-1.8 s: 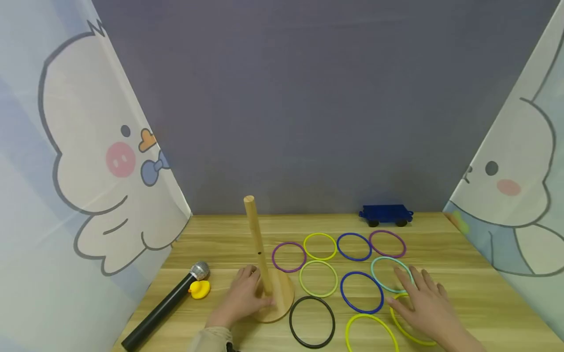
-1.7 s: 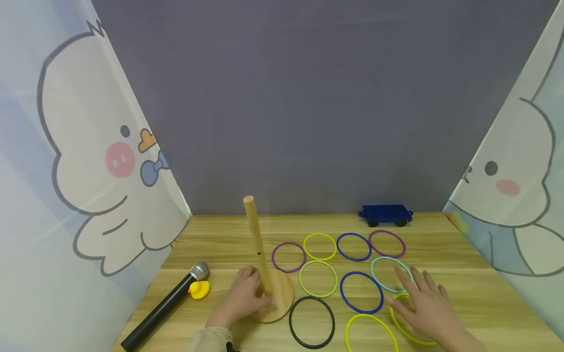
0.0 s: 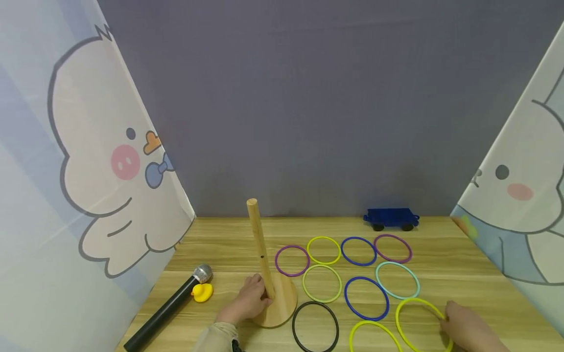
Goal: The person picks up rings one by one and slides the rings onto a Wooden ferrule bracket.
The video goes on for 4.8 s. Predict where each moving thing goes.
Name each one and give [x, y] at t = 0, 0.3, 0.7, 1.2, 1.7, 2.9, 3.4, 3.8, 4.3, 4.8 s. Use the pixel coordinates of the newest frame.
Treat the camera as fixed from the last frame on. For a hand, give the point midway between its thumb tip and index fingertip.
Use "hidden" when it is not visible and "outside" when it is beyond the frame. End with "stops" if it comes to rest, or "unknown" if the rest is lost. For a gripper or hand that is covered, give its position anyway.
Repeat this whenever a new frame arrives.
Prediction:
yellow plastic ring: hidden [418, 319] [397, 296] [376, 272] [354, 259] [310, 235] [290, 233] [278, 222] [270, 218] [277, 242]

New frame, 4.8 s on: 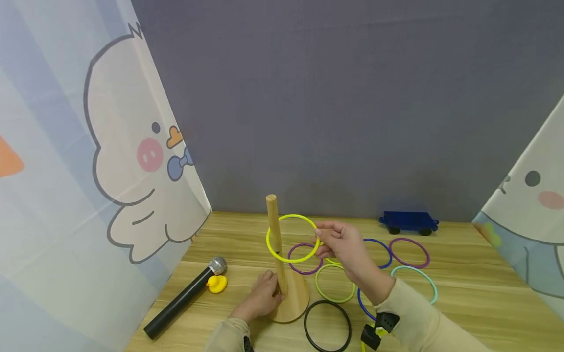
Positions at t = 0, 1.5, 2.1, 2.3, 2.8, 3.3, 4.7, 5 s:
yellow plastic ring: [293, 239] [286, 291] stops
yellow plastic ring: [386, 346] [386, 346] [386, 346] [386, 346] [386, 346] [386, 346] [369, 313] [353, 294]
left hand: [283, 298] [271, 306] stops
right hand: [315, 233] [303, 291] [316, 290] [327, 291] [357, 304] [393, 328] [392, 311] [375, 288]

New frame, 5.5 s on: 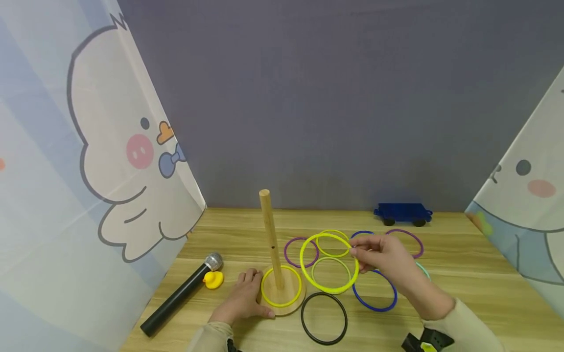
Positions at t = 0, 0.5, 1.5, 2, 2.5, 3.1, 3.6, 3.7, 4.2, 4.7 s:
yellow plastic ring: [330, 263] [313, 239] [282, 209] [282, 220] [289, 249] [284, 278] [282, 284] stops
right hand: [352, 251] [338, 226] [309, 199] [307, 211] [309, 243] [302, 272] [298, 281] [298, 282] [304, 283] [324, 293]

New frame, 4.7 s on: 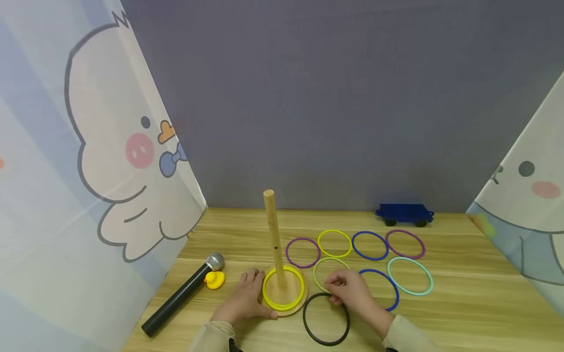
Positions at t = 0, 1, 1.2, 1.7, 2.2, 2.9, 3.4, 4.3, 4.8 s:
black plastic ring: [327, 319] [328, 321] [329, 321] [328, 316] [326, 297] [323, 281] [318, 261] [295, 229] [285, 212]
right hand: [326, 293] [347, 317] [348, 317] [345, 313] [342, 290] [343, 271] [340, 251] [322, 216] [315, 201]

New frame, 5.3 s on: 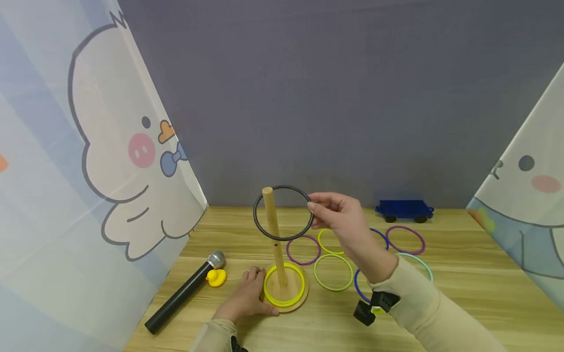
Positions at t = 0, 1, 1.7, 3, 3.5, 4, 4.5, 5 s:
black plastic ring: [284, 213] [287, 275] [284, 283] stops
blue plastic ring: [377, 286] [377, 286] [377, 286] [377, 286] [377, 286] [377, 286] [378, 289] [381, 299]
right hand: [309, 205] [304, 269] [300, 280] [360, 283] [389, 285] [402, 292] [404, 299] [403, 301]

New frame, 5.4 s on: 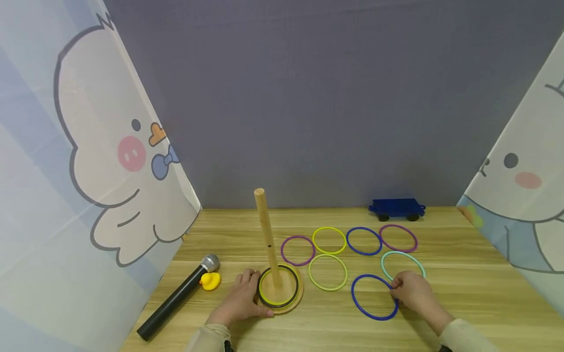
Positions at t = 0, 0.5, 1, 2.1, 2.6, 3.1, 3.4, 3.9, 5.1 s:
blue plastic ring: [375, 297] [376, 299] [375, 298] [345, 278] [334, 259] [317, 232] [301, 221] [278, 208] [285, 252]
right hand: [398, 299] [399, 299] [398, 299] [365, 274] [354, 251] [341, 224] [328, 213] [306, 201] [304, 247]

